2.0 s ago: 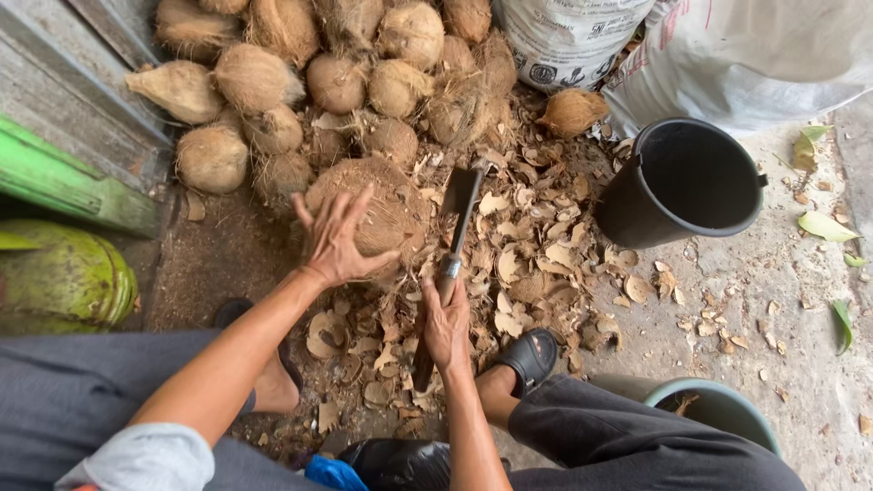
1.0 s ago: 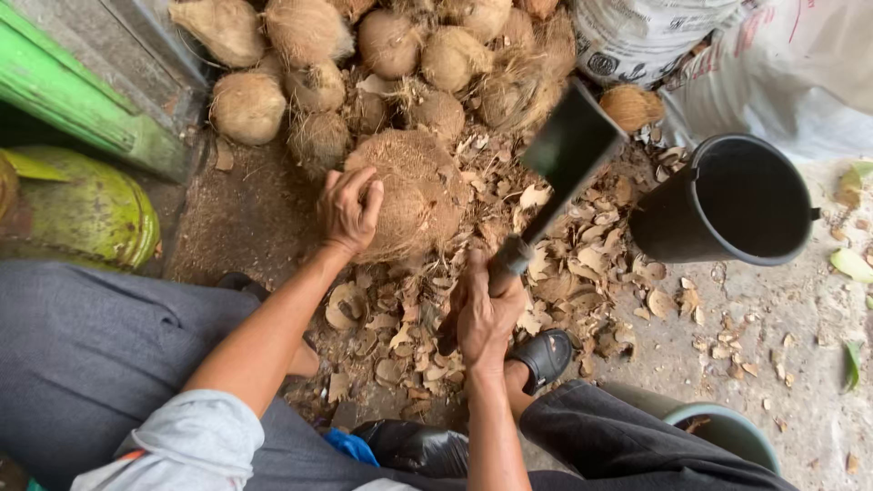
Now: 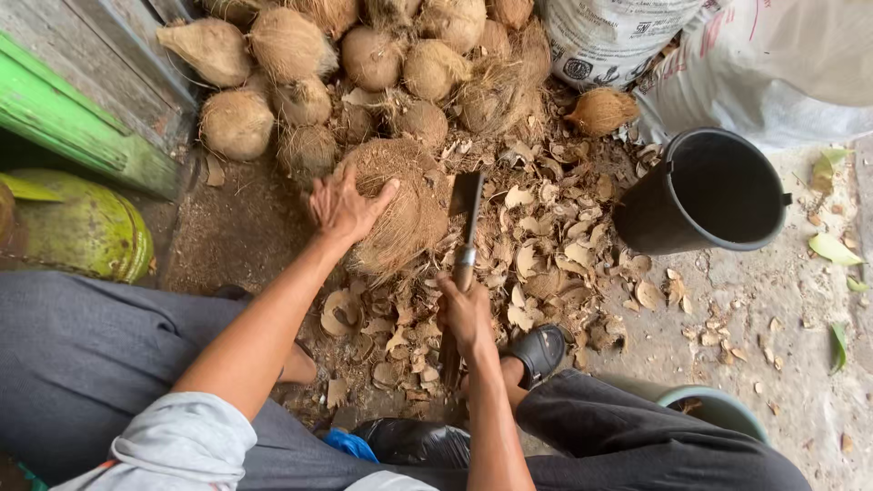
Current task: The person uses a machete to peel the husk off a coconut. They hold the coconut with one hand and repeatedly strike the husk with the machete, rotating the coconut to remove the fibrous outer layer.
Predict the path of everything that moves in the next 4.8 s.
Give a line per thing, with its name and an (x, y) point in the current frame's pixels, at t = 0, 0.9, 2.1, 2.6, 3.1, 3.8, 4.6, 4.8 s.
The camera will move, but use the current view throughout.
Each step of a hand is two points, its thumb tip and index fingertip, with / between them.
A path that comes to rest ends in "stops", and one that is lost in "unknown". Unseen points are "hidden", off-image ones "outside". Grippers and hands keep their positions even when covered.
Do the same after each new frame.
machete with wooden handle: (467, 255) (449, 264) (441, 259) (450, 278) (455, 256) (478, 258) (482, 265) (426, 276)
brown fibrous coconut: (378, 222) (390, 220) (391, 202) (398, 231) (378, 216) (381, 219) (384, 222) (377, 221)
left hand: (387, 196)/(349, 167) (388, 202)/(366, 173) (399, 186)/(377, 179) (415, 247)/(391, 186) (387, 189)/(358, 182) (391, 188)/(357, 183) (365, 183)/(352, 193) (391, 190)/(377, 192)
right hand: (445, 282)/(445, 295) (430, 283)/(436, 303) (420, 296)/(421, 310) (420, 288)/(427, 307) (420, 270)/(427, 295) (436, 271)/(439, 283) (433, 281)/(436, 296) (414, 288)/(417, 300)

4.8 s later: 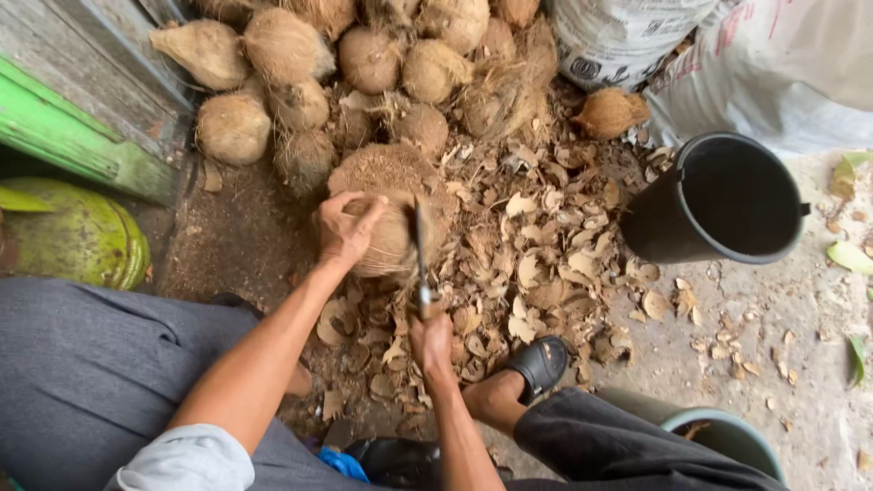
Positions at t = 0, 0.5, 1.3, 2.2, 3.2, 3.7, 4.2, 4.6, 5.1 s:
machete with wooden handle: (424, 291) (423, 311) (432, 292) (427, 283) (418, 283) (412, 287) (412, 287) (482, 263) (469, 322)
brown fibrous coconut: (375, 235) (373, 264) (374, 238) (376, 231) (371, 234) (362, 227) (365, 232) (358, 232) (357, 241)
left hand: (390, 204)/(376, 205) (387, 231)/(370, 214) (384, 209)/(345, 193) (390, 194)/(359, 183) (382, 203)/(363, 182) (370, 196)/(344, 178) (353, 200)/(347, 186) (349, 205)/(337, 185) (340, 212)/(342, 195)
right hand: (412, 302)/(415, 314) (402, 321)/(413, 335) (408, 307)/(418, 328) (411, 304)/(412, 315) (392, 321)/(393, 330) (401, 298)/(404, 313) (393, 305)/(397, 318) (457, 277)/(463, 288) (395, 273)/(394, 202)

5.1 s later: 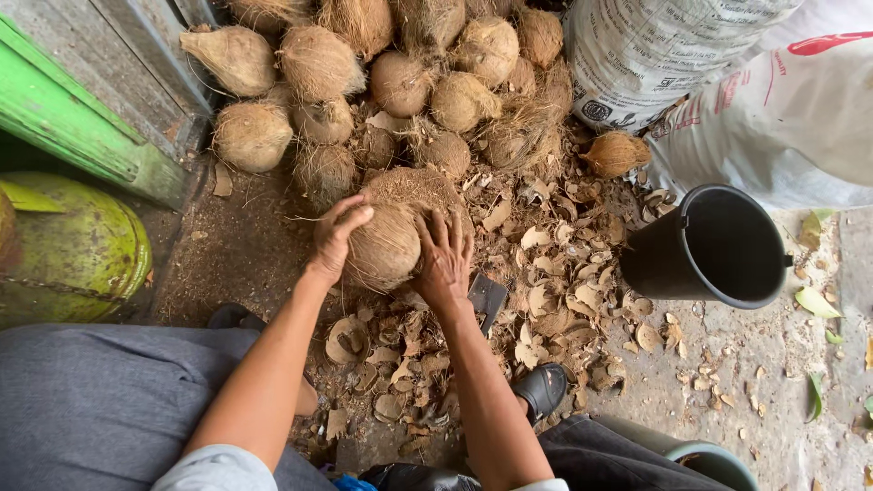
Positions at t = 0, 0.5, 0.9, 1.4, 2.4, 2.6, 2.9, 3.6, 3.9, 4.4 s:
machete with wooden handle: (480, 325) (480, 325) (480, 325) (480, 325) (480, 325) (480, 325) (480, 325) (470, 335) (477, 338) (551, 276)
brown fibrous coconut: (379, 247) (368, 242) (373, 247) (388, 217) (383, 183) (382, 194) (376, 206) (384, 233) (384, 233) (389, 237)
clump of coconut husk fibre: (436, 243) (425, 258) (420, 275) (396, 287) (612, 370) outside hidden hidden hidden hidden
left hand: (369, 217)/(366, 199) (360, 195)/(341, 174) (408, 239)/(353, 199) (422, 222)/(393, 186) (414, 194)/(378, 140) (413, 205)/(367, 151) (414, 182)/(361, 187) (405, 213)/(372, 204) (405, 214)/(376, 202) (398, 205)/(374, 200)
right hand: (414, 283)/(420, 212) (421, 243)/(417, 221) (409, 271)/(420, 262) (401, 273)/(409, 266) (651, 389)/(656, 371) (766, 475)/(780, 472) (754, 459)/(760, 452) (458, 351)/(469, 347) (458, 340)/(467, 334) (517, 290)/(527, 294)

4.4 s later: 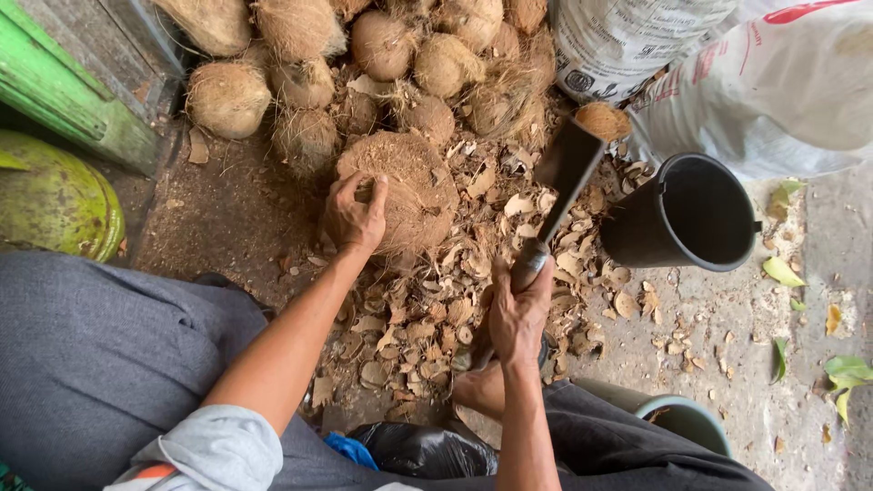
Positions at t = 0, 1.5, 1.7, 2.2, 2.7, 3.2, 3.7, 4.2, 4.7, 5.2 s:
machete with wooden handle: (536, 250) (444, 279) (504, 265) (516, 276) (481, 277) (449, 277) (443, 278) (477, 270) (513, 246) (518, 270)
brown fibrous coconut: (375, 214) (380, 224) (380, 212) (383, 216) (385, 214) (379, 212) (380, 212) (383, 208) (389, 195) (383, 209)
left hand: (384, 181)/(359, 176) (391, 177)/(370, 178) (391, 177)/(363, 178) (391, 180)/(376, 188) (393, 178)/(374, 188) (386, 172)/(362, 184) (389, 164)/(380, 176) (391, 166)/(371, 176) (389, 171)/(373, 195) (394, 165)/(376, 174)
right hand: (503, 264)/(512, 268) (433, 289)/(432, 305) (464, 276)/(458, 299) (472, 275)/(470, 293) (459, 273)/(454, 296) (429, 293)/(436, 300) (430, 277)/(434, 304) (444, 269)/(443, 291) (468, 267)/(465, 294) (464, 273)/(463, 293)

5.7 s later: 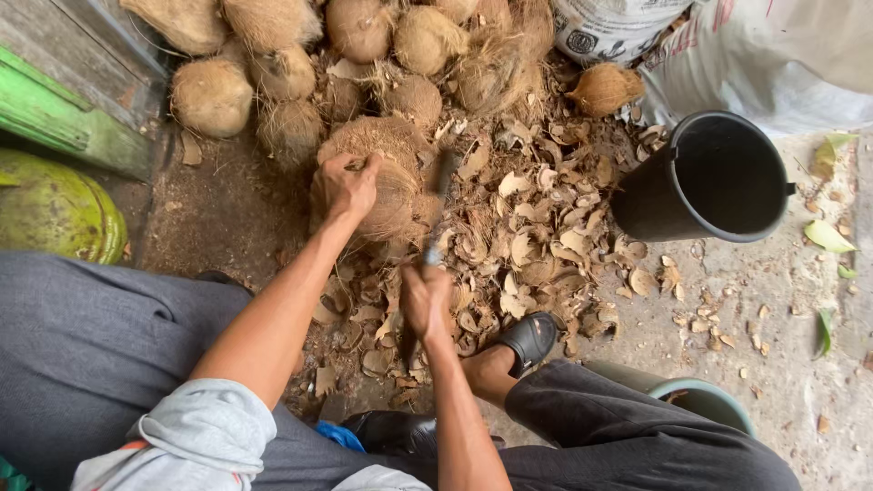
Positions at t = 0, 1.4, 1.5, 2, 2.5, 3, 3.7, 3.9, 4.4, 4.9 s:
machete with wooden handle: (431, 254) (429, 259) (469, 238) (491, 242) (418, 255) (423, 268) (413, 261) (428, 245) (423, 259) (428, 269)
brown fibrous coconut: (371, 199) (354, 215) (365, 202) (365, 204) (357, 210) (360, 224) (361, 214) (363, 207) (362, 210) (355, 219)
left hand: (379, 161)/(366, 178) (361, 179)/(345, 164) (358, 176)/(349, 169) (355, 172)/(340, 169) (361, 173)/(346, 172) (366, 186)/(352, 175) (369, 187)/(352, 175) (370, 187)/(352, 174) (362, 191)/(347, 172) (348, 191)/(345, 177)
right hand: (412, 260)/(412, 281) (416, 272)/(421, 284) (432, 258)/(434, 286) (439, 251)/(433, 270) (412, 268)/(416, 271) (407, 273)/(412, 293) (428, 274)/(430, 273) (406, 259)/(410, 287) (407, 281)/(408, 295) (418, 283)/(421, 296)

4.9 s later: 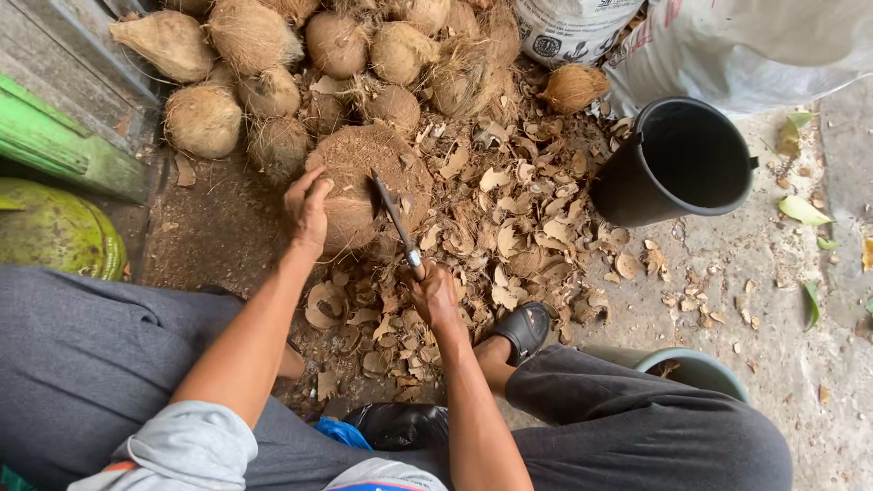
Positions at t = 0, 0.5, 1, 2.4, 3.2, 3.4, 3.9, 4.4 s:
machete with wooden handle: (413, 256) (399, 265) (418, 247) (400, 243) (422, 239) (402, 252) (420, 236) (460, 228)
left hand: (329, 184)/(326, 172) (327, 181)/(322, 174) (332, 171)/(329, 169) (337, 175)/(333, 174) (336, 180)/(329, 178) (332, 186)/(329, 184) (337, 158)/(329, 173) (337, 164)/(334, 183)
right hand: (404, 270)/(408, 283) (386, 283)/(388, 296) (385, 252)/(391, 274) (377, 250)/(386, 275) (399, 260)/(408, 275) (388, 266)/(391, 278) (396, 255)/(402, 277) (409, 247)/(411, 270)

